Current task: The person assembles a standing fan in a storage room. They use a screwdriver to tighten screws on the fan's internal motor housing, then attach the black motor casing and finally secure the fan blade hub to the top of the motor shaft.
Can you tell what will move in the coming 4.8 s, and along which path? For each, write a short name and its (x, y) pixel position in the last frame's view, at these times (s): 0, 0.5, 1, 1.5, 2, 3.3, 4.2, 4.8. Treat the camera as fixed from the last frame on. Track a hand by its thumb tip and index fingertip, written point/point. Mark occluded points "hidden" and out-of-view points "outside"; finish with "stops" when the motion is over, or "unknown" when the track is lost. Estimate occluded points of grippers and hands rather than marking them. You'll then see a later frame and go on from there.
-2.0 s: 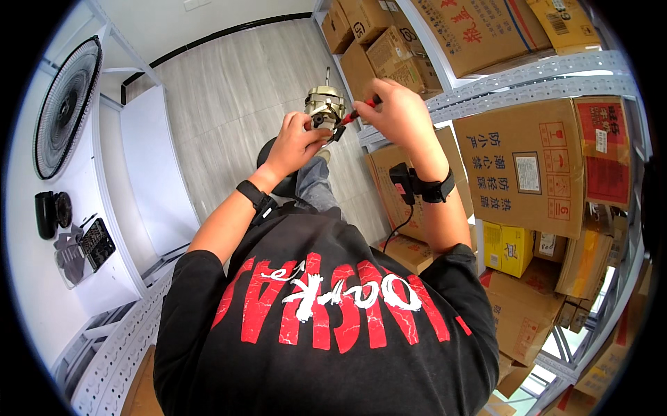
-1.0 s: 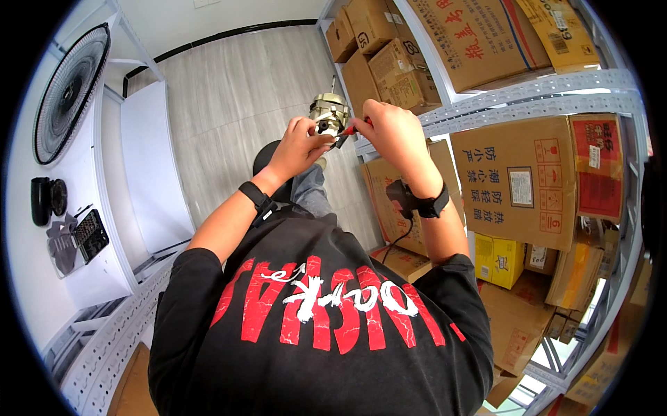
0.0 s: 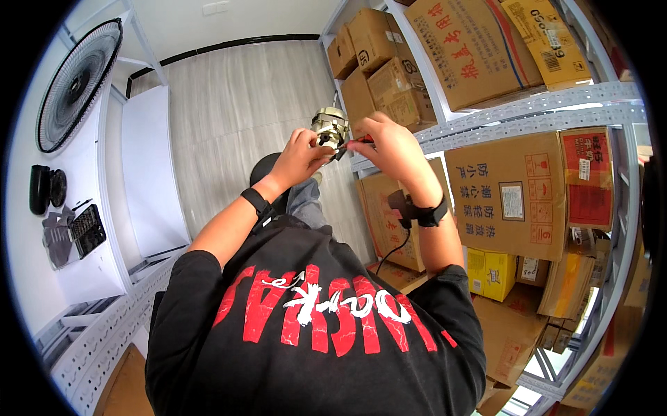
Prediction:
left hand: (326, 161)/(332, 152) (326, 161)/(333, 152) (325, 161)/(333, 153) (325, 161)/(331, 152) (325, 161)/(331, 152) (323, 160)/(321, 145) (331, 161)/(315, 114) (335, 159)/(317, 116)
right hand: (360, 143)/(367, 136) (351, 138)/(364, 136) (350, 136)/(358, 130) (353, 135)/(363, 135) (352, 139)/(350, 128) (362, 145)/(365, 138) (360, 148)/(362, 143) (365, 142)/(359, 142)

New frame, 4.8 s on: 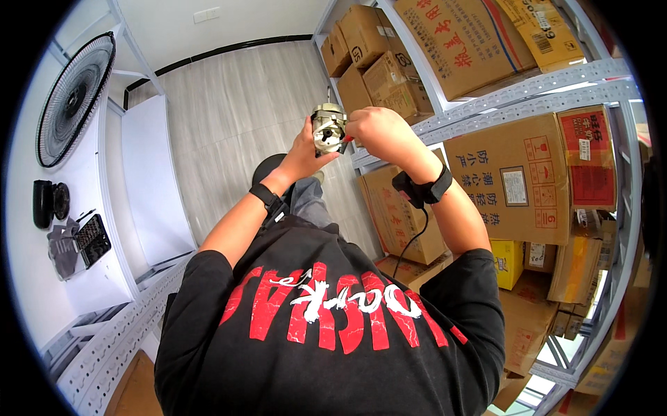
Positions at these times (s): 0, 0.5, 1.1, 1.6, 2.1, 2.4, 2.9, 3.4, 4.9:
red and black screwdriver: (347, 138) (357, 137) (357, 137) (352, 130) (359, 115) (358, 116) (350, 108) (347, 114) (360, 117)
left hand: (334, 154)/(314, 113) (339, 154)/(310, 116) (336, 153)/(310, 115) (333, 152)/(310, 113) (334, 151)/(313, 113) (332, 150)/(314, 113) (330, 148)/(313, 112) (331, 145)/(315, 120) (340, 147)/(298, 131)
right hand: (362, 135)/(356, 135) (365, 140)/(368, 132) (366, 139)/(367, 133) (352, 138)/(347, 130) (350, 120)/(361, 111) (351, 126)/(355, 112) (344, 113)/(356, 109) (345, 123)/(348, 114) (359, 125)/(360, 120)

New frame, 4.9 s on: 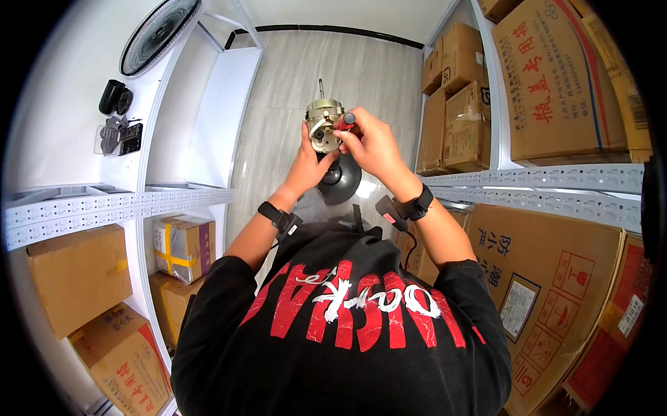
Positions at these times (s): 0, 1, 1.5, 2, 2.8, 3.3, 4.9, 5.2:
red and black screwdriver: (344, 124) (402, 103) (349, 143) (347, 162) (174, 166) (138, 123) (137, 94) (137, 94)
left hand: (336, 152)/(301, 121) (316, 154)/(291, 120) (309, 145)/(303, 131) (273, 159)/(273, 156) (172, 189)/(175, 198) (170, 218)/(177, 223) (208, 198)/(212, 200) (207, 177)/(213, 176)
right hand: (339, 132)/(342, 127) (386, 110)/(391, 106) (345, 150)/(351, 144) (347, 169)/(352, 161) (190, 172)/(188, 162) (153, 119)/(152, 119) (125, 90)/(125, 88) (113, 89)/(121, 85)

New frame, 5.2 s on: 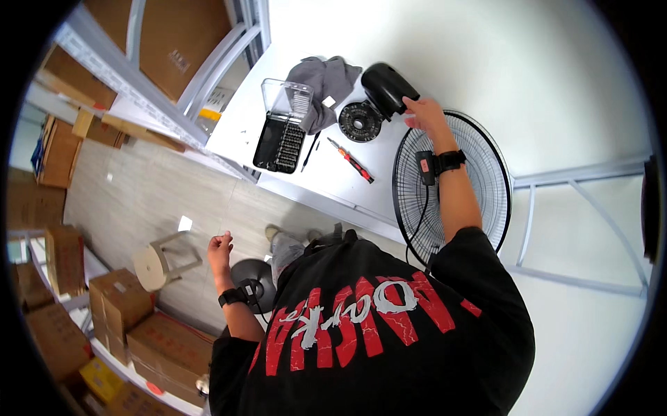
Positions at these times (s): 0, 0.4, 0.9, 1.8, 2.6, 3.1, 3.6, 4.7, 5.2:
black motor casing: (390, 89) (392, 88) (420, 76) outside (206, 415) (171, 399) (165, 366) (191, 367) (199, 369)
left hand: (226, 232)/(226, 239) (231, 268)/(232, 266) (263, 269)/(259, 262) outside outside/(200, 410) outside/(162, 404) (183, 392)/(157, 383) (219, 392)/(181, 382) (240, 385)/(193, 392)
right hand: (403, 98)/(408, 106) (403, 92)/(403, 96) (444, 105)/(442, 117) outside outside (188, 407)/(176, 402) (175, 375)/(162, 353) (200, 374)/(185, 347) (211, 377)/(196, 349)

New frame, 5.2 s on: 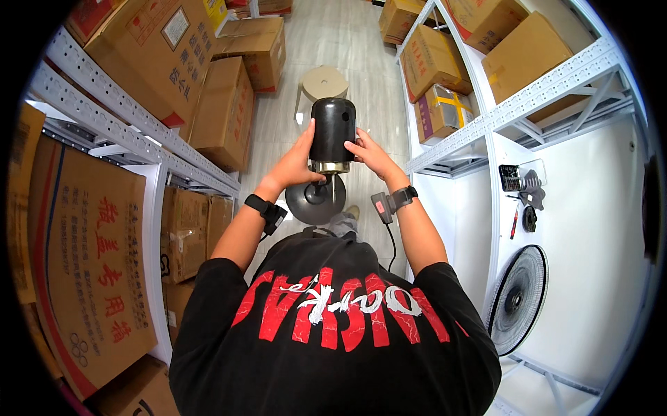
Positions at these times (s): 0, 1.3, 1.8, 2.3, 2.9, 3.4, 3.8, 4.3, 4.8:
black motor casing: (332, 130) (334, 116) (338, 111) (341, 115) (344, 123) (349, 122) (338, 122) (346, 115) (348, 110)
left hand: (324, 179)/(313, 117) (313, 177)/(296, 127) (325, 180)/(303, 131) (329, 180)/(308, 136) (327, 186)/(310, 144) (331, 195)/(318, 162) (342, 172)/(314, 125) (347, 173)/(338, 114) (347, 165)/(360, 133)
right hand: (344, 142)/(353, 129) (348, 109)/(342, 111) (353, 97)/(343, 107) (356, 95)/(344, 109) (358, 102)/(347, 115) (363, 102)/(350, 116) (361, 103)/(349, 119) (363, 107)/(349, 118) (364, 104)/(353, 116)

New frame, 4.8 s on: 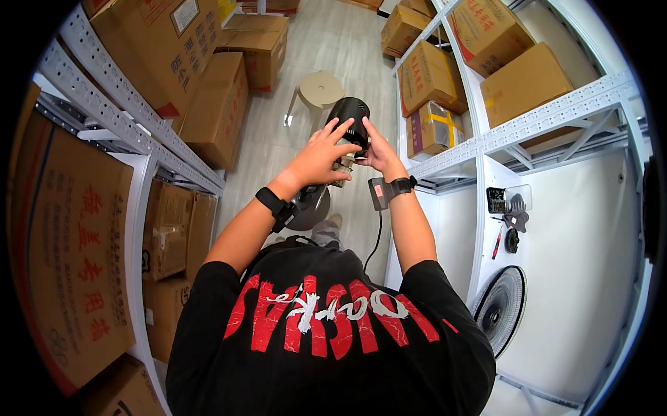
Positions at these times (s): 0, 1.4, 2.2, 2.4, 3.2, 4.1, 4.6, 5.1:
black motor casing: (349, 122) (336, 131) (334, 135) (333, 136) (327, 130) (311, 137) (313, 129) (313, 122)
left hand: (343, 177)/(359, 147) (317, 180)/(324, 136) (318, 181)/(332, 130) (318, 180)/(332, 131) (305, 174)/(316, 118) (296, 181)/(297, 120) (295, 189)/(292, 124) (294, 192)/(287, 129)
right hand: (366, 117)/(352, 127) (350, 134)/(346, 127) (343, 141)/(343, 134) (342, 142)/(341, 135) (333, 129)/(339, 96) (319, 126)/(317, 106) (326, 112)/(316, 106) (325, 111)/(317, 98)

